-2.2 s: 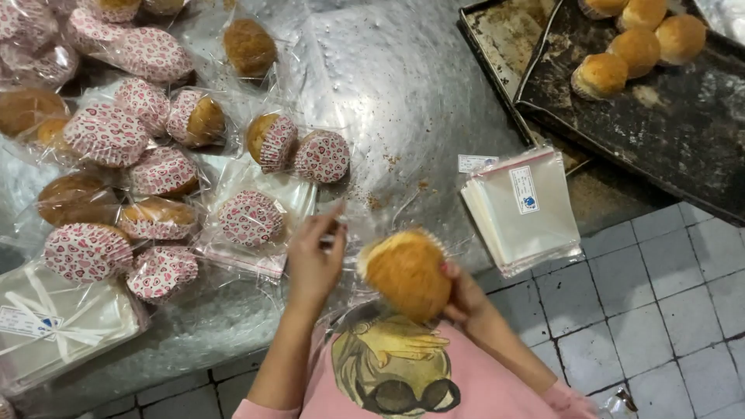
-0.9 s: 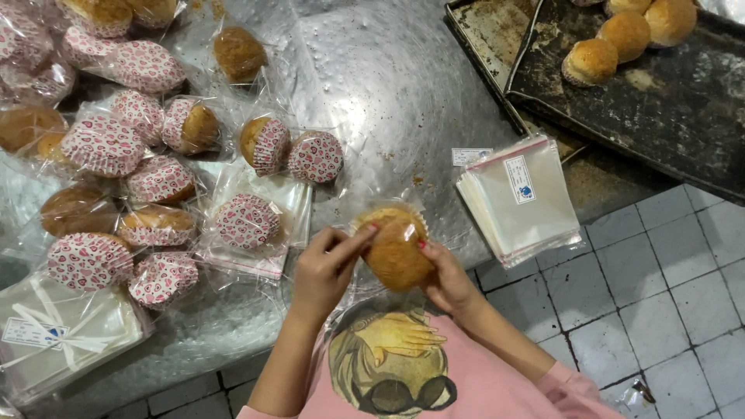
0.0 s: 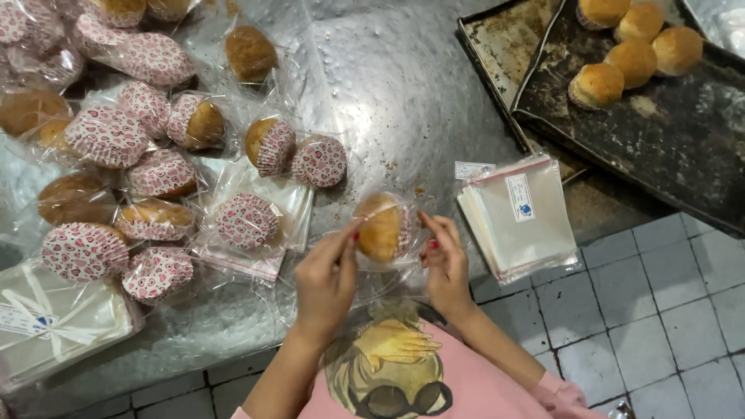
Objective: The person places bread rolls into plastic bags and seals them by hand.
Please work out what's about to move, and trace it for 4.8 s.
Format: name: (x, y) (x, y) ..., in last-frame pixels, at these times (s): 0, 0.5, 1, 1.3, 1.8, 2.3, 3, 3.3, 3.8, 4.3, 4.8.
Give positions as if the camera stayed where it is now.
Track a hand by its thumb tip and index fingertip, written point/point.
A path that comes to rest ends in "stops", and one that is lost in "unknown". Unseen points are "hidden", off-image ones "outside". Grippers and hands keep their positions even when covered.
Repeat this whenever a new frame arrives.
bagged bread roll in patterned paper cup: (383, 228) (359, 258) (395, 278) (406, 302) (400, 295) (402, 260) (380, 238) (377, 237) (373, 240) (375, 232) (383, 263)
left hand: (354, 242)/(361, 224) (359, 298)/(336, 246) (372, 297)/(359, 228) (399, 258)/(392, 238) (410, 222)/(391, 203) (361, 225)/(352, 205) (322, 223)/(345, 238) (345, 233)/(344, 228) (345, 251)/(340, 225) (351, 235)/(345, 212) (351, 268)/(351, 259)
right hand: (427, 243)/(423, 216) (421, 267)/(395, 253) (404, 305)/(403, 219) (418, 312)/(412, 226) (405, 316)/(409, 211) (405, 278)/(437, 184) (419, 231)/(414, 226) (415, 243)/(409, 226) (415, 254)/(409, 228) (401, 230)/(402, 214) (412, 248)/(416, 227)

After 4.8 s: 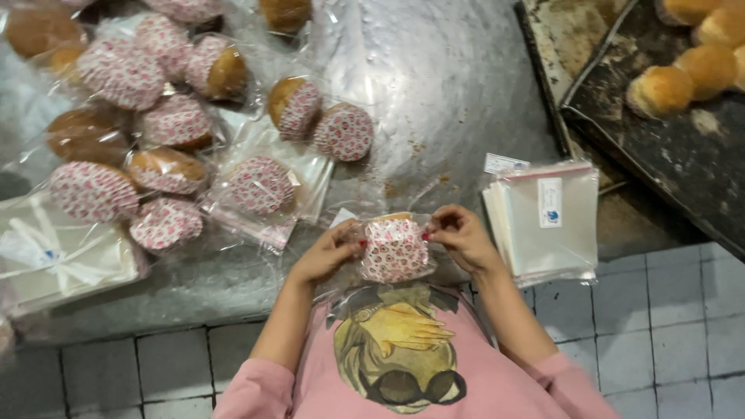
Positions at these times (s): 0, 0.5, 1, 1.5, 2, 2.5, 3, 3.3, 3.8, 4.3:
bagged bread roll in patterned paper cup: (261, 185) (269, 180) (383, 211) (411, 286) (405, 289) (413, 249) (386, 218) (364, 169) (356, 229) (359, 240)
left hand: (362, 248)/(363, 238) (297, 202)/(210, 146) (382, 206)/(364, 189) (424, 244)/(437, 233) (335, 192)/(338, 190) (391, 246)/(384, 204) (332, 221)/(353, 225) (289, 214)/(339, 218) (328, 236)/(316, 211) (342, 245)/(334, 228)
right hand: (427, 237)/(434, 216) (413, 236)/(412, 208) (370, 257)/(411, 183) (425, 302)/(439, 236) (409, 313)/(454, 208) (419, 275)/(483, 185) (459, 225)/(454, 215) (463, 206)/(429, 206) (391, 225)/(388, 198) (390, 229)/(397, 222)

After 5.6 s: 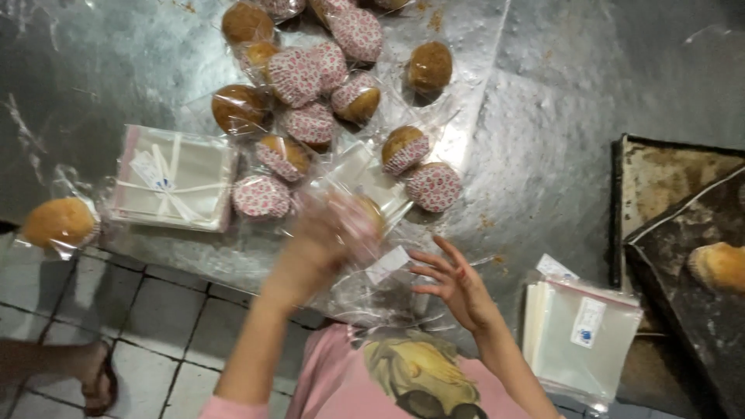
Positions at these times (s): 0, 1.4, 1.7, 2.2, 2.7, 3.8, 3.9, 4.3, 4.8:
bagged bread roll in patterned paper cup: (353, 223) (256, 250) (243, 218) (297, 231) (302, 233) hidden hidden hidden hidden
bagged bread roll in patterned paper cup: (61, 223) (61, 223) (61, 223) (61, 223) (61, 223) (72, 231) (79, 238) (181, 269) (174, 318)
left hand: (347, 254)/(366, 236) (73, 134)/(84, 134) (255, 207)/(260, 203) (256, 194)/(294, 226) (288, 231)/(291, 191) (96, 238)/(28, 233) (93, 247)/(50, 240) (134, 297)/(151, 235) (202, 255)/(214, 247)
right hand: (460, 270)/(433, 235) (284, 277)/(356, 201) (330, 231)/(318, 222) (364, 238)/(347, 239) (337, 247)/(343, 228) (276, 231)/(280, 217) (241, 237)/(243, 215) (193, 275)/(204, 209) (208, 336)/(240, 247)

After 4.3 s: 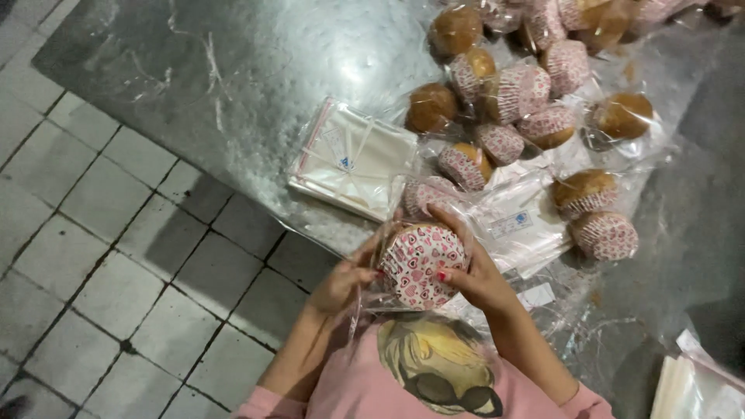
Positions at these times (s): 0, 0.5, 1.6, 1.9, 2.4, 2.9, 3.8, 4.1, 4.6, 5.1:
bagged bread roll in patterned paper cup: (423, 265) (469, 326) (520, 278) (518, 254) (540, 236) (480, 265) outside outside stops
bagged bread roll in patterned paper cup: (604, 236) (604, 236) (604, 236) (604, 236) (604, 236) (604, 236) (608, 224) (629, 275) (642, 293) (664, 357)
left hand: (378, 281)/(393, 222) (535, 273)/(557, 271) (571, 260)/(589, 259) (519, 246)/(527, 246) (542, 268)/(541, 247) (497, 253)/(497, 228) (543, 163)/(524, 124) (562, 276)/(549, 222) (610, 341)/(575, 255) (631, 321)/(611, 230)
right hand: (440, 276)/(436, 207) (477, 348)/(547, 271) (619, 310)/(598, 285) (610, 313)/(604, 297) (594, 309)/(594, 285) (549, 284)/(553, 260) (573, 233)/(620, 208) (632, 276)/(620, 260) (589, 325)/(642, 300) (612, 368)/(645, 295)

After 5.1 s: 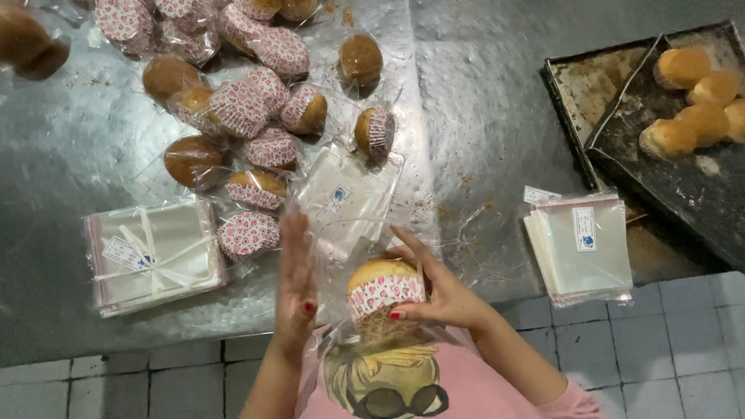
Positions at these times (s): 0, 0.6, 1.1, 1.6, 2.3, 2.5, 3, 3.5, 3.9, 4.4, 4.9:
bagged bread roll in patterned paper cup: (385, 293) (375, 339) (398, 282) (375, 194) (371, 255) (374, 252) (259, 226) (70, 65) (96, 77) stops
bagged bread roll in patterned paper cup: (374, 133) (374, 133) (374, 133) (374, 133) (374, 133) (374, 133) (374, 131) (392, 150) (381, 259) (377, 291) (403, 251)
left hand: (309, 299)/(288, 216) (377, 258)/(376, 245) (258, 241)/(265, 216) (330, 238)/(341, 236) (337, 251)/(332, 225) (351, 235)/(343, 206) (251, 192)/(255, 173) (292, 179)/(294, 161) (380, 208)/(383, 203) (384, 217)/(381, 217) (296, 227)/(308, 194)
right hand: (394, 314)/(393, 229) (378, 369)/(382, 250) (398, 297)/(440, 204) (429, 233)/(422, 223) (404, 240)/(397, 218) (395, 230)/(393, 220) (390, 161)/(366, 119) (394, 165)/(387, 128) (385, 262)/(389, 212) (376, 302)/(384, 221) (423, 274)/(450, 198)

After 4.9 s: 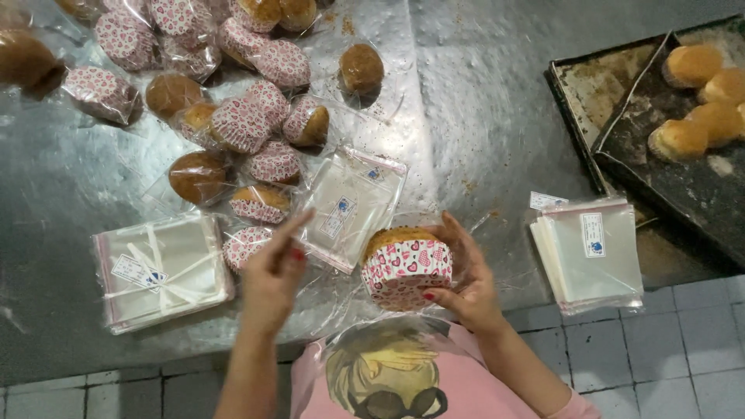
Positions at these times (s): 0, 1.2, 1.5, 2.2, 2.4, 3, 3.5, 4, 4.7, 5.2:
bagged bread roll in patterned paper cup: (407, 267) (384, 292) (381, 280) (339, 298) (215, 178) outside outside hidden hidden hidden
bagged bread roll in patterned paper cup: (275, 163) (275, 163) (275, 163) (275, 163) (275, 163) (290, 154) (396, 331) (416, 363) (410, 368) (418, 309)
left hand: (300, 248)/(311, 214) (357, 299)/(351, 276) (354, 285)/(347, 259) (308, 295)/(302, 286) (159, 210)/(147, 200) (263, 157)/(274, 155) (396, 237)/(413, 245) (437, 306)/(439, 289) (412, 270)/(412, 266) (352, 284)/(339, 225)
right hand: (427, 292)/(454, 213) (424, 290)/(419, 271) (411, 277)/(407, 253) (383, 274)/(390, 273) (374, 257)/(374, 250) (408, 274)/(404, 265) (412, 345)/(397, 250) (421, 386)/(438, 281) (409, 396)/(439, 285) (423, 338)/(488, 237)

